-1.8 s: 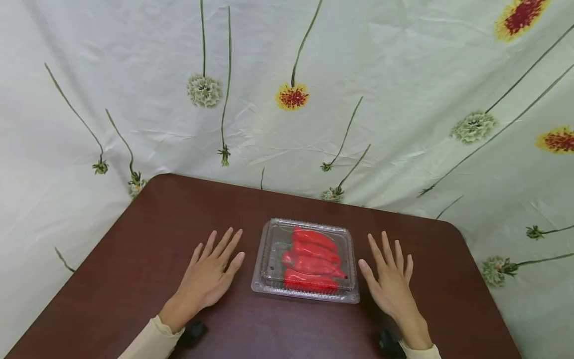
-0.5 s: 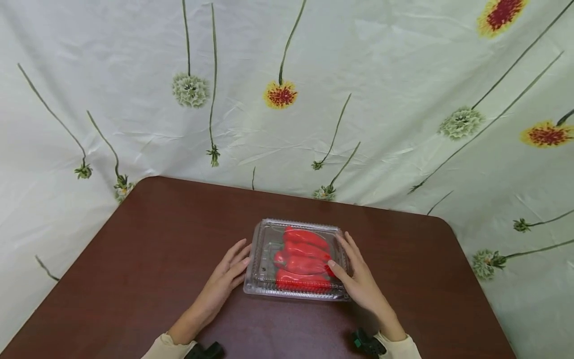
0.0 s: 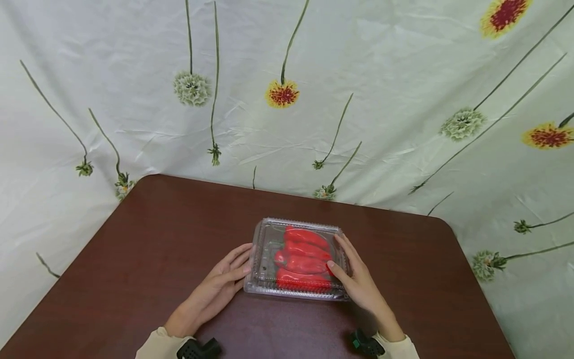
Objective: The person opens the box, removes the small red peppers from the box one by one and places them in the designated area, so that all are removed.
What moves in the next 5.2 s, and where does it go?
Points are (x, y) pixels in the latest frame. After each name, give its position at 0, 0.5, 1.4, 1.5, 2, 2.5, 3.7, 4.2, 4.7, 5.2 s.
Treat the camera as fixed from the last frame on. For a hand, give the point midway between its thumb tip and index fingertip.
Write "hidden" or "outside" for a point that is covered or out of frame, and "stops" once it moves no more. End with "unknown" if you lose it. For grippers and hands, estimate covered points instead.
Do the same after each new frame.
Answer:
left hand: (240, 254) (245, 260) (252, 267) (252, 269) (252, 271) (253, 273) (253, 277) (253, 278) (253, 270) (254, 268)

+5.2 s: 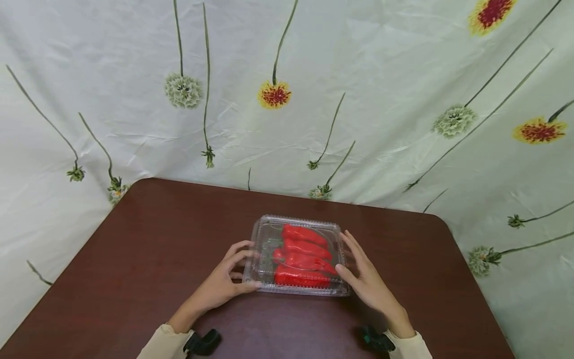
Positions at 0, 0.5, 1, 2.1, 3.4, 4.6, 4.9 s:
right hand: (327, 250) (333, 272) (334, 275) (335, 271) (332, 267) (328, 274) (329, 275)

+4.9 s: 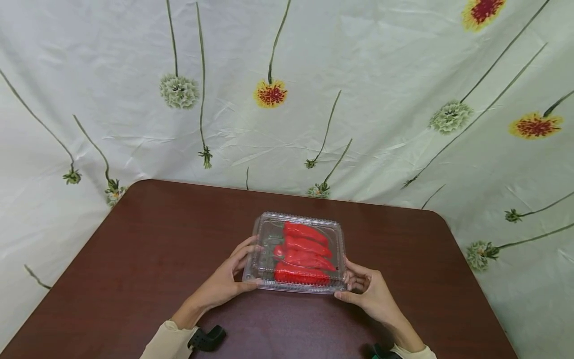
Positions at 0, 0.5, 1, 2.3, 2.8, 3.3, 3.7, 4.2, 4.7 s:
right hand: (328, 274) (327, 275) (327, 277) (344, 274) (322, 269) (301, 269) (282, 272) (276, 276) (276, 279)

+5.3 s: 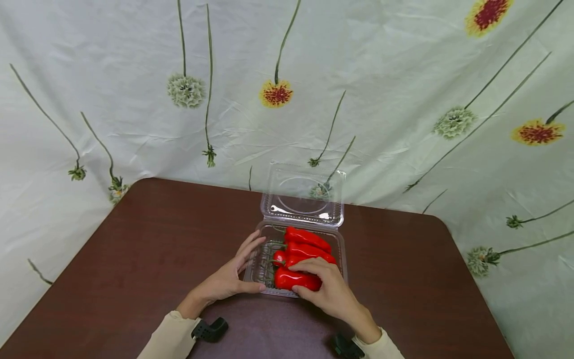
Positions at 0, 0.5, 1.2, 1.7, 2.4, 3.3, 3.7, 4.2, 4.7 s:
small red pepper: (300, 281) (301, 281) (307, 276) (318, 268) (349, 249) (370, 247) (372, 253) stops
right hand: (278, 278) (281, 277) (287, 274) (298, 264) (327, 246) (352, 233) (352, 239) (354, 241) (358, 242)

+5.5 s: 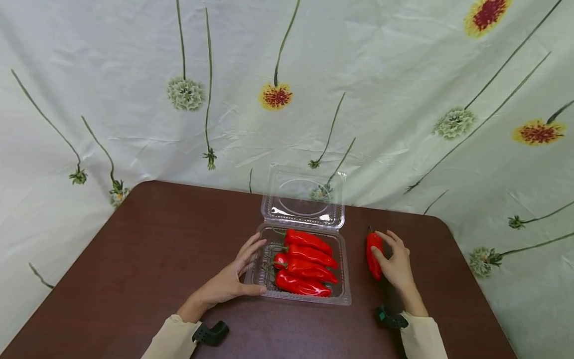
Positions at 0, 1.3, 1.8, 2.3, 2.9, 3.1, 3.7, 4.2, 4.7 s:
small red pepper: (309, 270) (309, 270) (309, 270) (306, 268) (305, 269) (306, 269) (307, 268) (312, 265) (322, 259)
right hand: (362, 241) (315, 252) (296, 262) (289, 265) (285, 269) (285, 269) (288, 266) (294, 260) (302, 252)

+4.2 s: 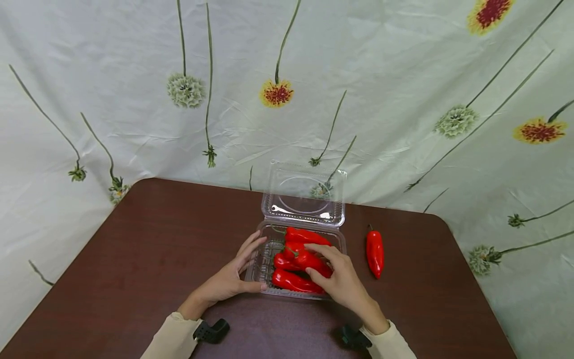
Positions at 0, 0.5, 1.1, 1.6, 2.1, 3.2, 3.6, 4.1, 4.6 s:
small red pepper: (314, 263) (325, 257) (337, 252) (357, 245) (379, 243) (393, 252) (391, 254) stops
right hand: (294, 258) (303, 250) (312, 246) (333, 240) (355, 234) (375, 237) (374, 239) (372, 239) (377, 238)

